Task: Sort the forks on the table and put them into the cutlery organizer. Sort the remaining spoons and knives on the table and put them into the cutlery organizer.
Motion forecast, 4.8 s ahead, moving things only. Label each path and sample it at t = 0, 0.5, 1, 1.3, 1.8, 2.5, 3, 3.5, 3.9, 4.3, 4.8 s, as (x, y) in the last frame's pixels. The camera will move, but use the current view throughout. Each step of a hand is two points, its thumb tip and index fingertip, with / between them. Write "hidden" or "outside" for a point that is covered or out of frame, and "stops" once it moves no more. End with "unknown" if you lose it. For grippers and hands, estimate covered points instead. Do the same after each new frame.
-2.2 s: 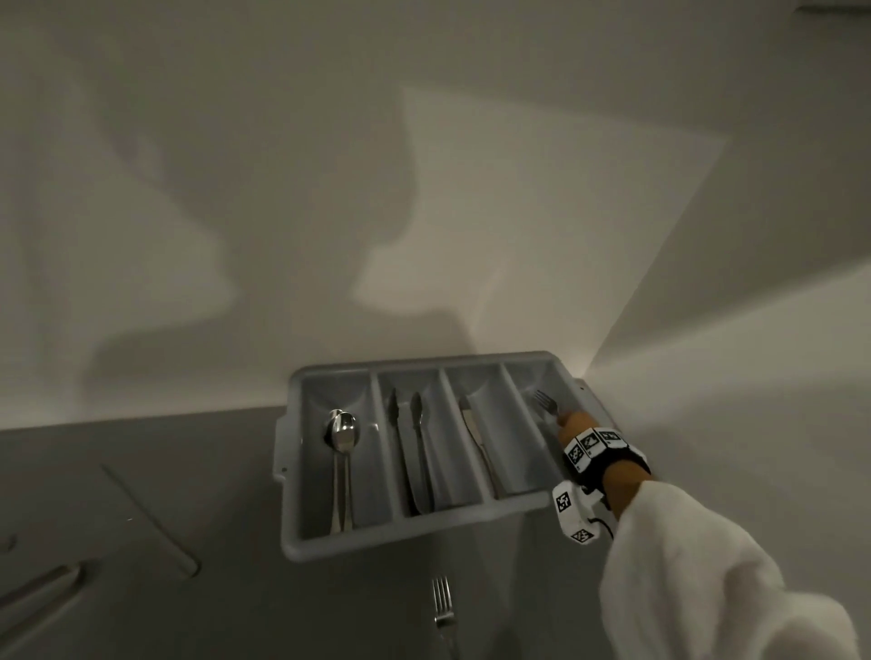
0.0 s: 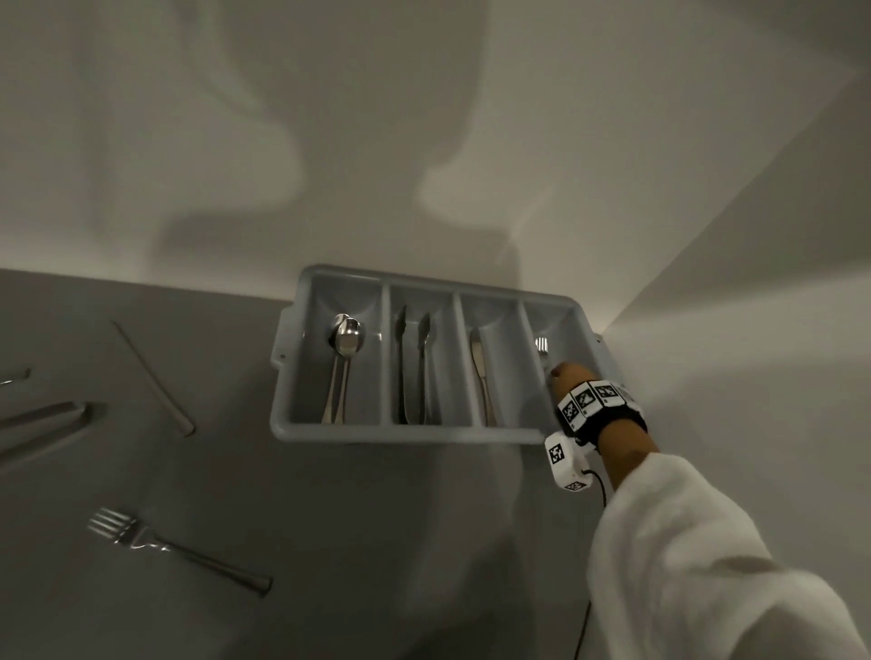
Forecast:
silver fork: (180, 550) (180, 550) (144, 556) (147, 538) (217, 543) (556, 379) stops
metal tongs: (34, 430) (34, 430) (34, 430) (44, 432) (80, 423) (308, 393) (332, 339) (419, 354) (434, 369) stops
right hand: (545, 389)/(550, 384) (329, 439)/(328, 430) (161, 567)/(143, 560) (143, 557)/(144, 551) (218, 565)/(187, 572) (575, 410)/(569, 396) (558, 381)/(550, 374) (567, 435)/(559, 412) (495, 435)/(487, 413) (277, 439)/(265, 423) outside

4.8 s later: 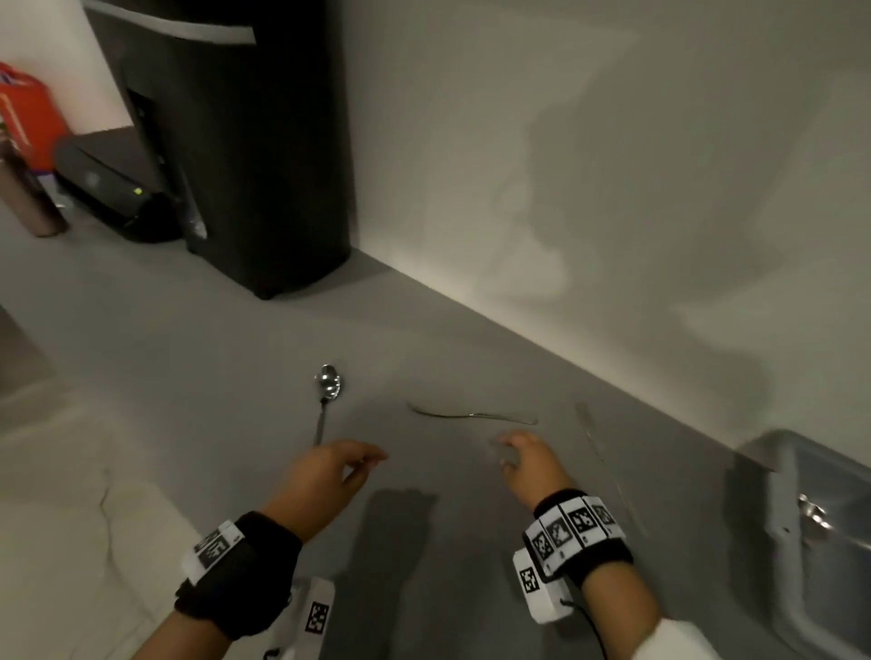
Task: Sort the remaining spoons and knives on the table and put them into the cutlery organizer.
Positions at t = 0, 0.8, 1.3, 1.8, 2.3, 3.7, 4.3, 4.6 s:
silver table knife: (472, 415) (472, 441) (552, 508) outside outside outside hidden hidden
large silver spoon: (324, 406) (320, 407) (345, 421) (623, 533) (768, 562) (801, 536) (793, 545) (793, 545)
silver table knife: (611, 467) (611, 467) (611, 467) (611, 467) (611, 467) (611, 467) (609, 462) (601, 489)
left hand: (374, 465)/(389, 460) (321, 430)/(318, 423) (339, 442)/(340, 445) (648, 574)/(662, 582) (843, 629)/outside outside (565, 496)/(580, 508) (580, 502)/(598, 516)
right hand: (504, 462)/(497, 440) (485, 459)/(485, 451) (563, 546)/(562, 539) outside outside outside (625, 493)/(629, 491) (628, 515)/(627, 516)

